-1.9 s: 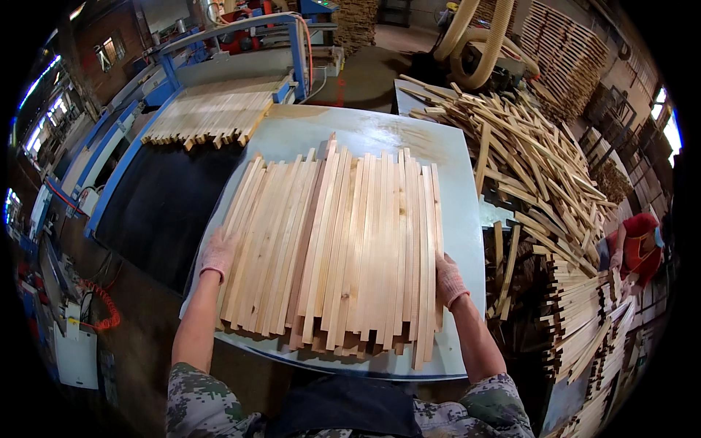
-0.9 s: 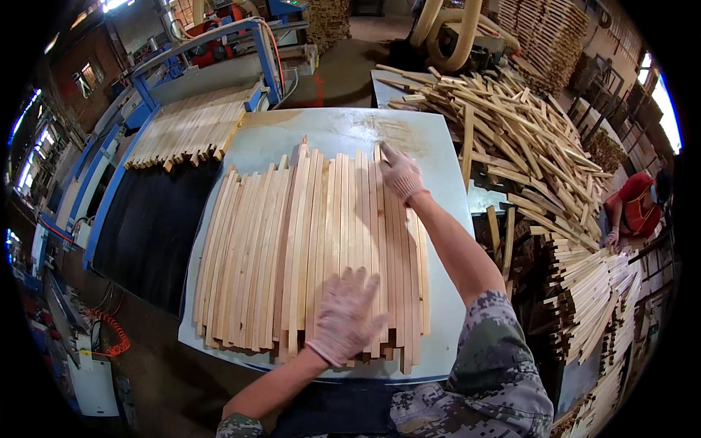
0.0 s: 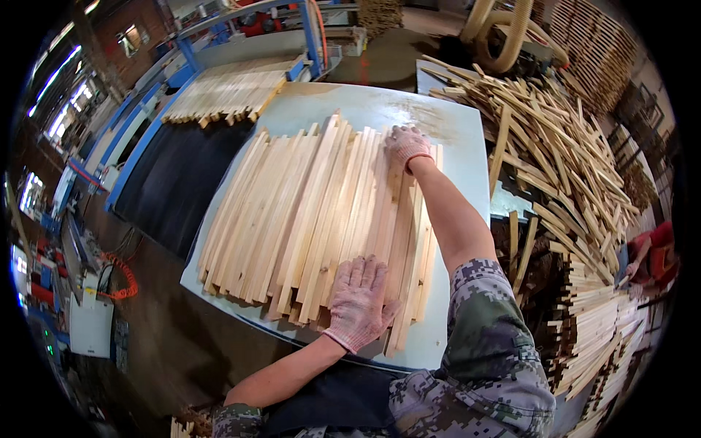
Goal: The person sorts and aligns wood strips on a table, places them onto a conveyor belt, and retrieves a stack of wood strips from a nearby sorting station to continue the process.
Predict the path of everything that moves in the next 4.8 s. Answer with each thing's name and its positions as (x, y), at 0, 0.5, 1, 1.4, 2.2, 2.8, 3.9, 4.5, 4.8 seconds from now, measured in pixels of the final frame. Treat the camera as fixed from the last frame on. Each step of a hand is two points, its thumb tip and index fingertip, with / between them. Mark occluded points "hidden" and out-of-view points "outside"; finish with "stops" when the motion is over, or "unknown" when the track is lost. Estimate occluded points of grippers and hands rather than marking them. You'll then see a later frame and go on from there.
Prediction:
yellowish wood strip: (387, 227) (393, 198) (345, 205) (331, 204) outside outside (179, 423) (177, 437) hidden
batch of pale wood strips: (322, 224) (322, 224) (324, 220) (334, 223) (298, 216) stops
left hand: (396, 304)/(380, 265) (389, 290)/(374, 258) (331, 297)/(333, 263) (317, 292)/(320, 256) (272, 401)/(301, 401) (242, 419)/(260, 423) outside outside (235, 430)/(249, 426)
right hand: (389, 142)/(396, 135) (410, 74)/(407, 68) (421, 227)/(432, 219) (411, 231)/(426, 217) (350, 435)/(359, 432) outside (182, 416)/(182, 411) outside outside

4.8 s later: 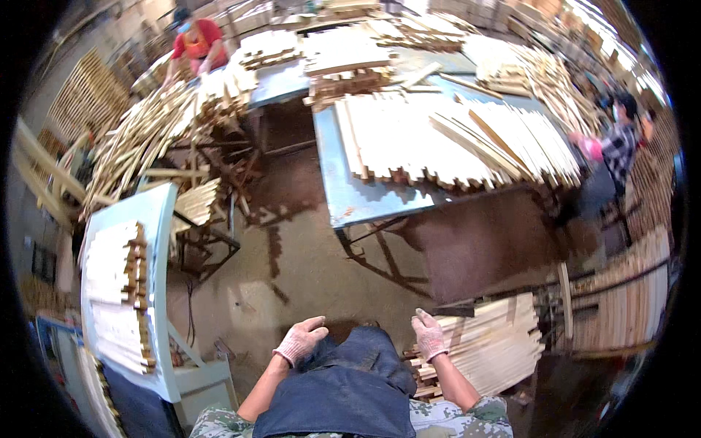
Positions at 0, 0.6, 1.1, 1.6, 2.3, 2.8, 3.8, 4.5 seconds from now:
pale wood strip: hidden hidden hidden (127, 343) (127, 343) (128, 345) (176, 328) (448, 401)
left hand: (327, 330)/(323, 319) (213, 340)/(214, 329) (145, 378)/(143, 372) (137, 350)/(127, 358) (121, 343)/(112, 346) (102, 318)/(103, 323) (177, 345)/(171, 324) (327, 400)/(336, 377)
right hand: (415, 320)/(418, 312) (296, 301)/(296, 292) (197, 282)/(197, 277) (126, 237)/(125, 234) (152, 343)/(142, 344) (149, 342)/(141, 340) (189, 387)/(179, 369) (434, 412)/(431, 409)

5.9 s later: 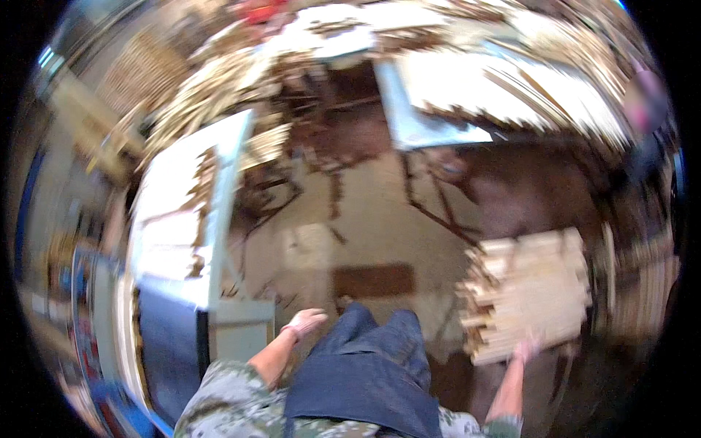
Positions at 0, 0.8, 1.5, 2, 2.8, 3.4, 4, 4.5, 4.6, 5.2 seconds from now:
batch of pale wood strips: (173, 214) (173, 214) (172, 216) (174, 219) (166, 230) stops
left hand: (320, 323)/(324, 317) (187, 276)/(178, 277) (185, 272)/(171, 275) (186, 280)/(175, 285) (178, 271)/(174, 277) stops
right hand: (528, 333)/(541, 328) (387, 275)/(388, 269) (276, 182)/(278, 177) (211, 136)/(211, 131) (196, 151)/(201, 154) (164, 200)/(170, 203) (162, 209)/(169, 212) (178, 181)/(185, 185) (183, 173)/(189, 177) (198, 151)/(204, 156)

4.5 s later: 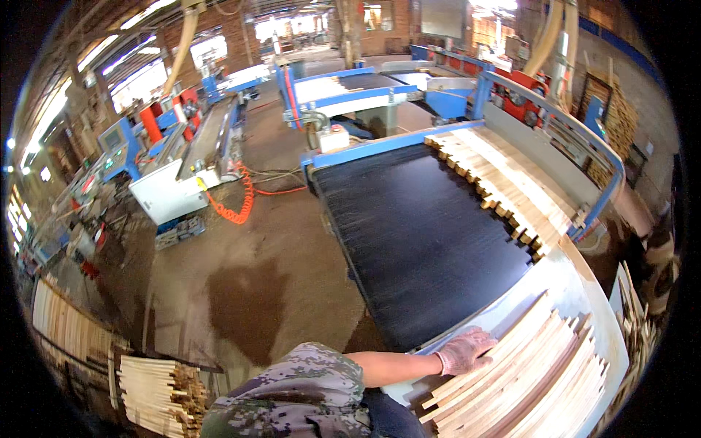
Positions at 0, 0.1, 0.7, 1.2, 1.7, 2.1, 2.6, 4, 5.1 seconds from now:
right hand: (565, 415)/(557, 414) (564, 424)/(556, 423) outside outside outside/(553, 436) outside/(552, 437) outside outside outside

